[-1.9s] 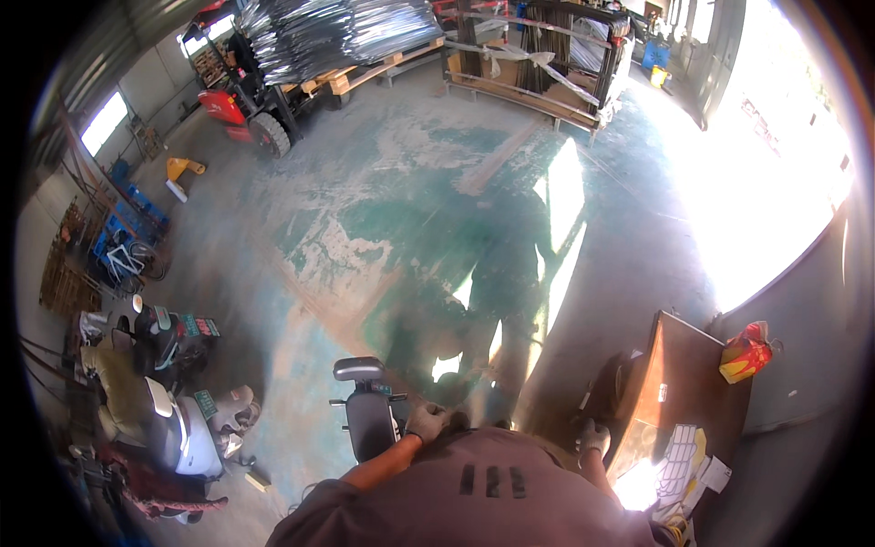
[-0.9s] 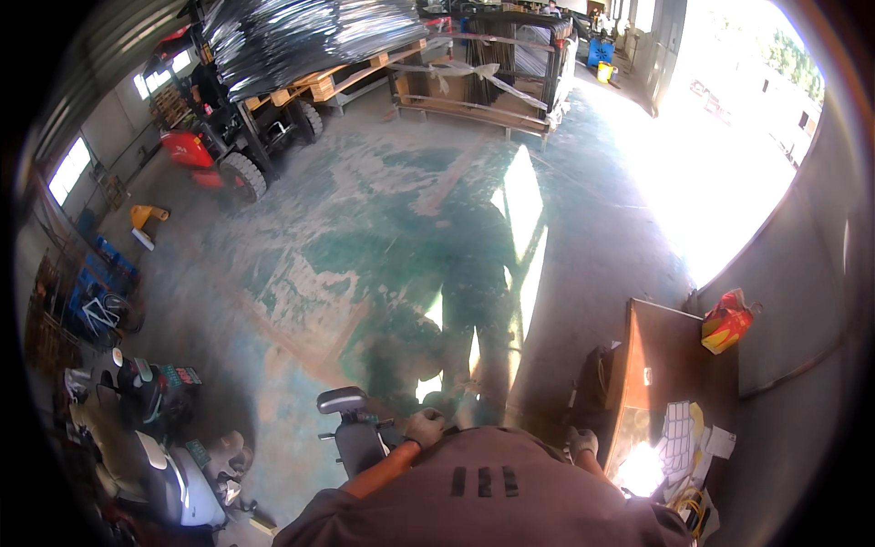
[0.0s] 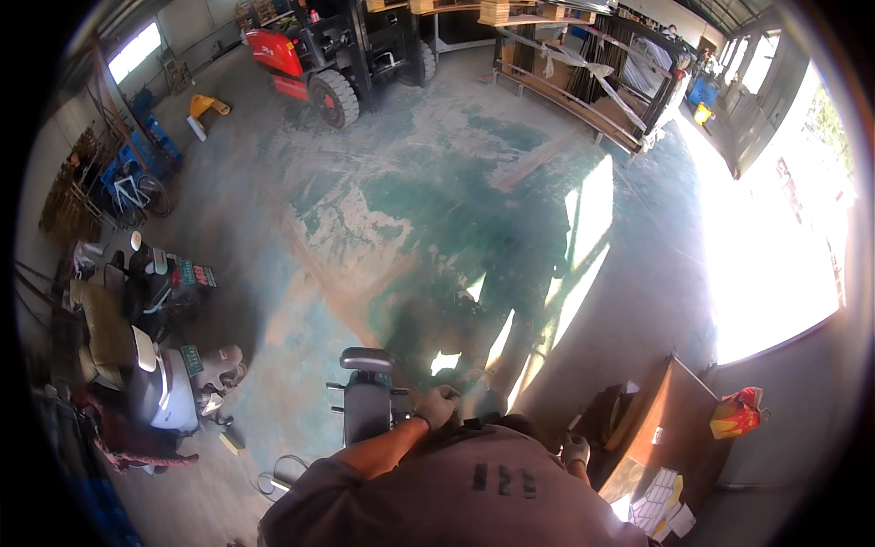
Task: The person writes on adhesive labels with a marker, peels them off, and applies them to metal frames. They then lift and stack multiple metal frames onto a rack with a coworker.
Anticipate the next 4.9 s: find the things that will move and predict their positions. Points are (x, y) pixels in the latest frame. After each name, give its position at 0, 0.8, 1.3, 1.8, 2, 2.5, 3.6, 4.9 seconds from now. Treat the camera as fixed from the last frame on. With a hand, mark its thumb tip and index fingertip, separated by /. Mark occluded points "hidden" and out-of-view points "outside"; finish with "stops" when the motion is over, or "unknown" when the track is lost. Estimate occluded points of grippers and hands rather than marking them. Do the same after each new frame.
left hand: (457, 400)/(457, 399) (456, 326)/(456, 329) (358, 245)/(361, 249) (312, 222)/(314, 227) (276, 192)/(277, 198) (222, 157)/(225, 161) (216, 96)/(218, 99) (266, 53)/(267, 56)
right hand: (562, 434)/(566, 437) (552, 326)/(553, 337) (480, 243)/(483, 247) (411, 199)/(414, 199) (356, 168)/(362, 170) (305, 147)/(309, 152) (267, 113)/(273, 115) (278, 45)/(280, 47)

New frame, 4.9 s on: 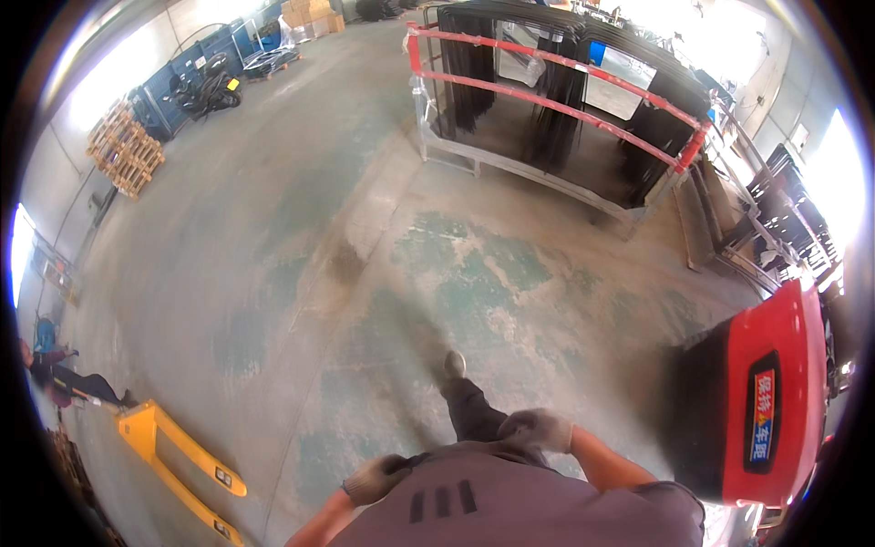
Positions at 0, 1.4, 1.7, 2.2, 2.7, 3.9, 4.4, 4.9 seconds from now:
bundle of bent metal frames: hidden hidden hidden hidden outside (497, 1) outside outside
left hand: (409, 468)/(407, 462) (324, 125)/(322, 132) (342, 78)/(340, 84) (380, 39)/(379, 41) (421, 22)/(422, 23) (488, 11)/(490, 14) (470, 1)/(475, 4) outside
right hand: (507, 440)/(502, 432) (358, 103)/(360, 109) (371, 66)/(371, 70) (404, 32)/(407, 32) (462, 6)/(465, 6) (487, 7)/(494, 10) outside outside

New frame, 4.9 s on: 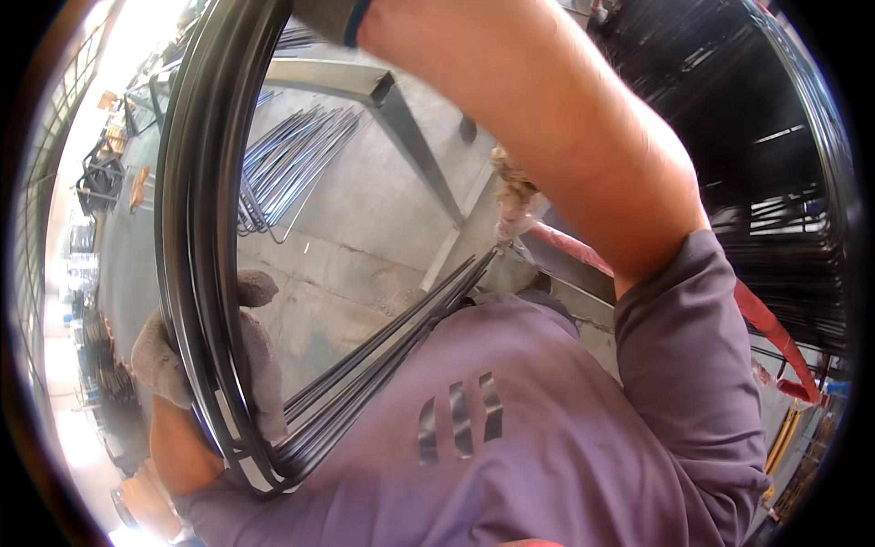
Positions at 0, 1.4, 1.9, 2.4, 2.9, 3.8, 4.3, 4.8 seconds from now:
bundle of bent metal frames: (205, 205) outside outside hidden hidden hidden hidden hidden
left hand: (178, 354)/(259, 264) outside outside (727, 218)/(736, 205) (723, 226)/(731, 212) (629, 186)/(627, 171) (621, 187)/(614, 178) (622, 183)/(614, 173)
right hand: (216, 82)/(218, 60) (292, 102)/(260, 64) outside (781, 197)/(786, 166) (807, 171)/(813, 137) (796, 137)/(800, 113) (804, 142)/(802, 106) (805, 145)/(804, 107)

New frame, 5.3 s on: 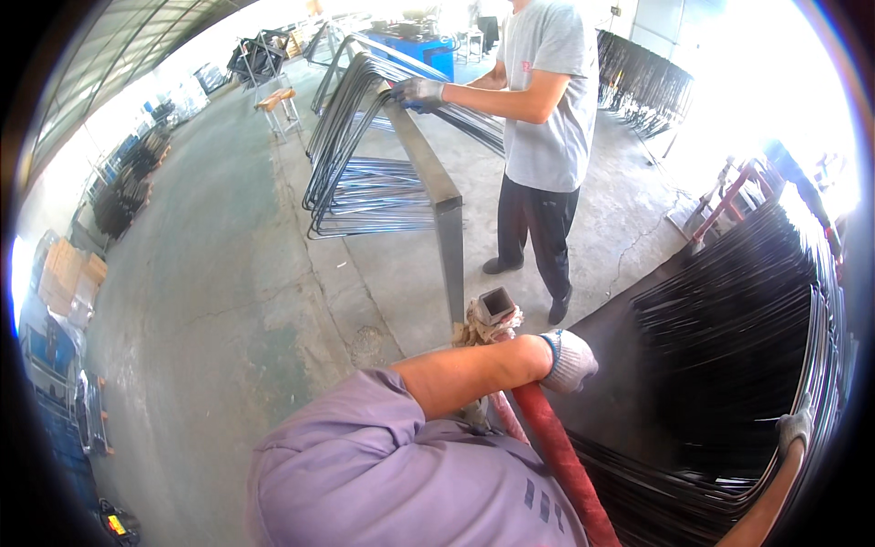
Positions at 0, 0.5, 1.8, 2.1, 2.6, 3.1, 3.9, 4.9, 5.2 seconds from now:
small bundle of bent metal frames: hidden (375, 135) (439, 226) (469, 138) (584, 99) (625, 32) (550, 258) (763, 297) (787, 403)
left hand: (575, 388)/(576, 378) (591, 367)/(604, 359) (429, 303)/(436, 298) (471, 191)/(479, 185) (765, 194)/(736, 177) (841, 205)/(811, 136) (431, 356)/(441, 292) (766, 337)/(761, 324) (756, 465)/(755, 444)
right hand: (788, 430)/(810, 392) (792, 425)/(811, 391) (794, 431)/(816, 404) (793, 423)/(811, 398) (791, 412)/(806, 395) (792, 418)/(807, 402) (791, 415)/(815, 389) (787, 414)/(805, 401) (801, 398)/(814, 395)

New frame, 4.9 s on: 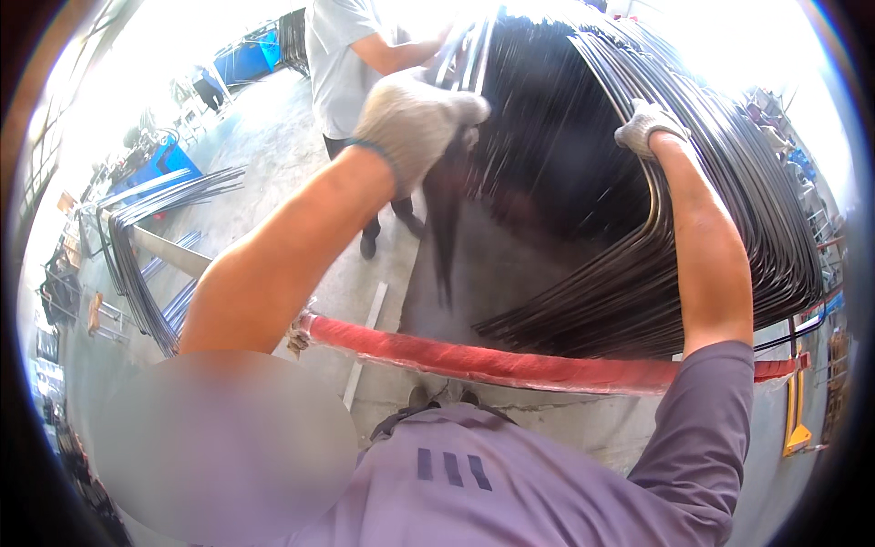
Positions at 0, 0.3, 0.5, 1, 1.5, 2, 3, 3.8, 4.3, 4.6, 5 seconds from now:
small bundle of bent metal frames: (458, 89) (606, 127) (605, 121) hidden hidden hidden hidden hidden hidden hidden hidden
bundle of bent metal frames: hidden hidden hidden hidden (149, 275) (149, 275) (144, 256) (150, 248) stops
wide bundle of bent metal frames: hidden hidden hidden hidden (104, 306) (103, 281) (110, 260) stops
left hand: (479, 110)/(472, 107) (630, 193)/(611, 181) (625, 205)/(609, 188) (291, 271)/(295, 252) (152, 356)/(152, 353) (122, 316)/(124, 318) (136, 244)/(140, 244) (140, 259)/(142, 263) (147, 262)/(143, 264) (149, 260)/(144, 259) (144, 256)/(156, 258)
right hand: (627, 135)/(640, 110) (625, 112)/(642, 98) (591, 135)/(592, 100) (620, 153)/(606, 116) (249, 286)/(248, 254) (169, 259)/(164, 243) (150, 274)/(155, 270) stops

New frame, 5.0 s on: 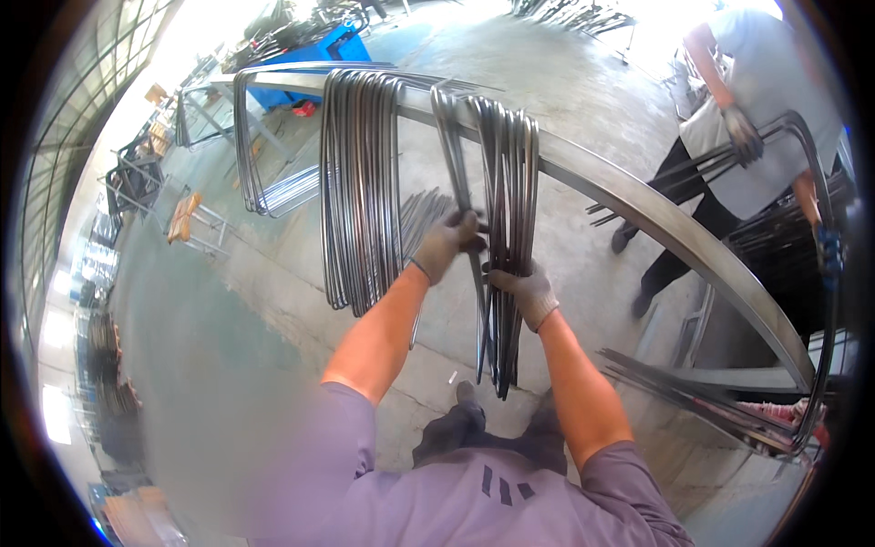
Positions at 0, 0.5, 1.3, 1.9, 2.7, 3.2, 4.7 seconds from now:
bundle of bent metal frames: (506, 205) (555, 258) (694, 365) (759, 471) hidden hidden hidden
left hand: (470, 210)/(479, 216) (569, 314)/(592, 303) (749, 351)/(770, 326) unknown
right hand: (492, 277)/(494, 260) (528, 376)/(544, 353) (596, 519)/(640, 518) outside unknown

